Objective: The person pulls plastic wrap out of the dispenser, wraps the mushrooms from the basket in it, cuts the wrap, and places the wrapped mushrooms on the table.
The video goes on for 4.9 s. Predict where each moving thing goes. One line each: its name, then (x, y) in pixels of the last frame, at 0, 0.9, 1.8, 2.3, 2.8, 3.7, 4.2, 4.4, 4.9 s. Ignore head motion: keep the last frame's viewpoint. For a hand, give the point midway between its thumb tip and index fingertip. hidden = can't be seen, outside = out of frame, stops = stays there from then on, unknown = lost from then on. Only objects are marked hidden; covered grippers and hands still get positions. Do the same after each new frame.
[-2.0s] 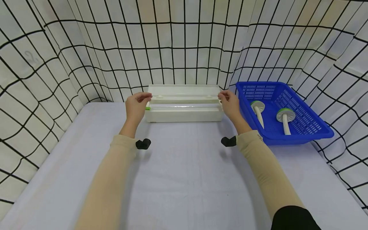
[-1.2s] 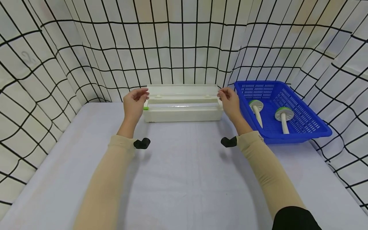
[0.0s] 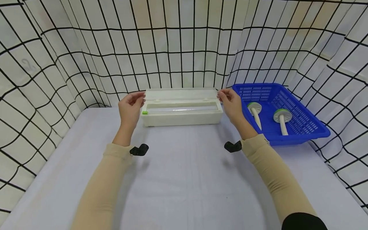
left hand: (136, 95) (135, 94) (133, 92) (131, 92) (129, 93) (126, 94) (125, 94) (125, 95) (126, 98)
right hand: (212, 92) (214, 91) (216, 90) (217, 90) (218, 92) (219, 91) (221, 91) (221, 92) (223, 95)

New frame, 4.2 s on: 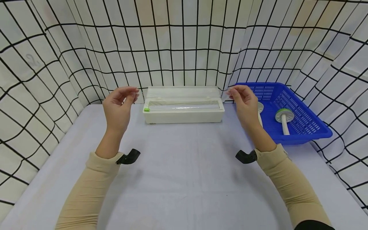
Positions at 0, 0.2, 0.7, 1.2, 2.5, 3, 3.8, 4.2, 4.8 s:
clear plastic wrap sheet: (183, 99) (184, 100) (184, 102) (184, 105) (185, 114) (185, 120) (185, 129) (185, 132) (185, 134)
left hand: (128, 91) (127, 92) (129, 95) (127, 98) (127, 114) (131, 121) (139, 138) (144, 141) (147, 149)
right hand: (223, 89) (224, 91) (226, 94) (228, 99) (231, 120) (227, 132) (222, 151) (220, 156) (217, 160)

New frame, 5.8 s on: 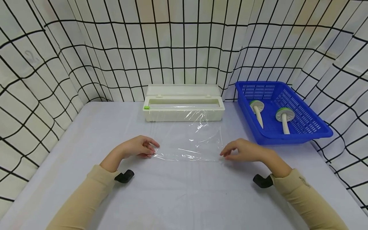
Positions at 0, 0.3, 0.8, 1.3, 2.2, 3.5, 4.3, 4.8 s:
green-capped toy mushroom: (258, 112) (258, 112) (258, 112) (258, 112) (257, 112) (259, 114) (269, 106) (262, 103)
right hand: (216, 156) (217, 143) (236, 117) (247, 105) (253, 116) (256, 121) (265, 113) (258, 110)

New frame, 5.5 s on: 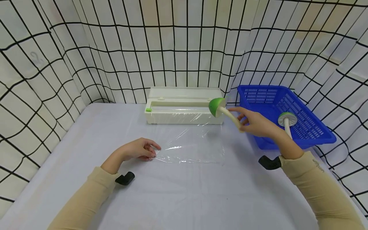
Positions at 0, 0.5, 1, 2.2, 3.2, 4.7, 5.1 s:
green-capped toy mushroom: (224, 112) (201, 121) (186, 131) (177, 141) (178, 142) stops
right hand: (226, 120) (204, 128) (191, 135) (183, 142) (186, 142) (211, 162) (211, 155)

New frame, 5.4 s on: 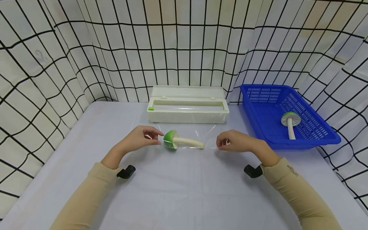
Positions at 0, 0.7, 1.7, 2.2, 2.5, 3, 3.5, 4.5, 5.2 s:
clear plastic wrap sheet: (189, 132) (189, 129) (189, 128) (189, 127) (188, 127) (188, 127) (188, 126) (188, 121) (188, 118)
green-capped toy mushroom: (181, 141) (182, 136) (182, 133) (182, 132) (182, 131) (182, 131) (182, 131) (183, 125) (182, 121)
left hand: (155, 140) (156, 130) (159, 126) (163, 129) (162, 129) (162, 130) (164, 129) (165, 125) (164, 121)
right hand: (212, 149) (212, 139) (206, 130) (205, 132) (200, 131) (188, 137) (190, 134) (192, 126) (195, 122)

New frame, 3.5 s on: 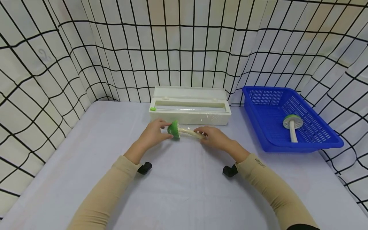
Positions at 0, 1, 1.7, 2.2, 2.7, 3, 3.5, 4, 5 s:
clear plastic wrap sheet: (189, 127) (190, 122) (189, 119) (190, 117) (190, 116) (190, 115) (191, 114) (191, 112) (191, 111)
green-capped toy mushroom: (184, 132) (184, 126) (184, 122) (183, 119) (184, 119) (184, 117) (185, 115) (186, 114) (186, 112)
left hand: (165, 130) (167, 125) (166, 121) (165, 120) (166, 119) (166, 118) (167, 116) stops
right hand: (191, 135) (194, 127) (197, 123) (198, 120) (199, 120) (200, 119) (202, 116) (204, 114) (205, 113)

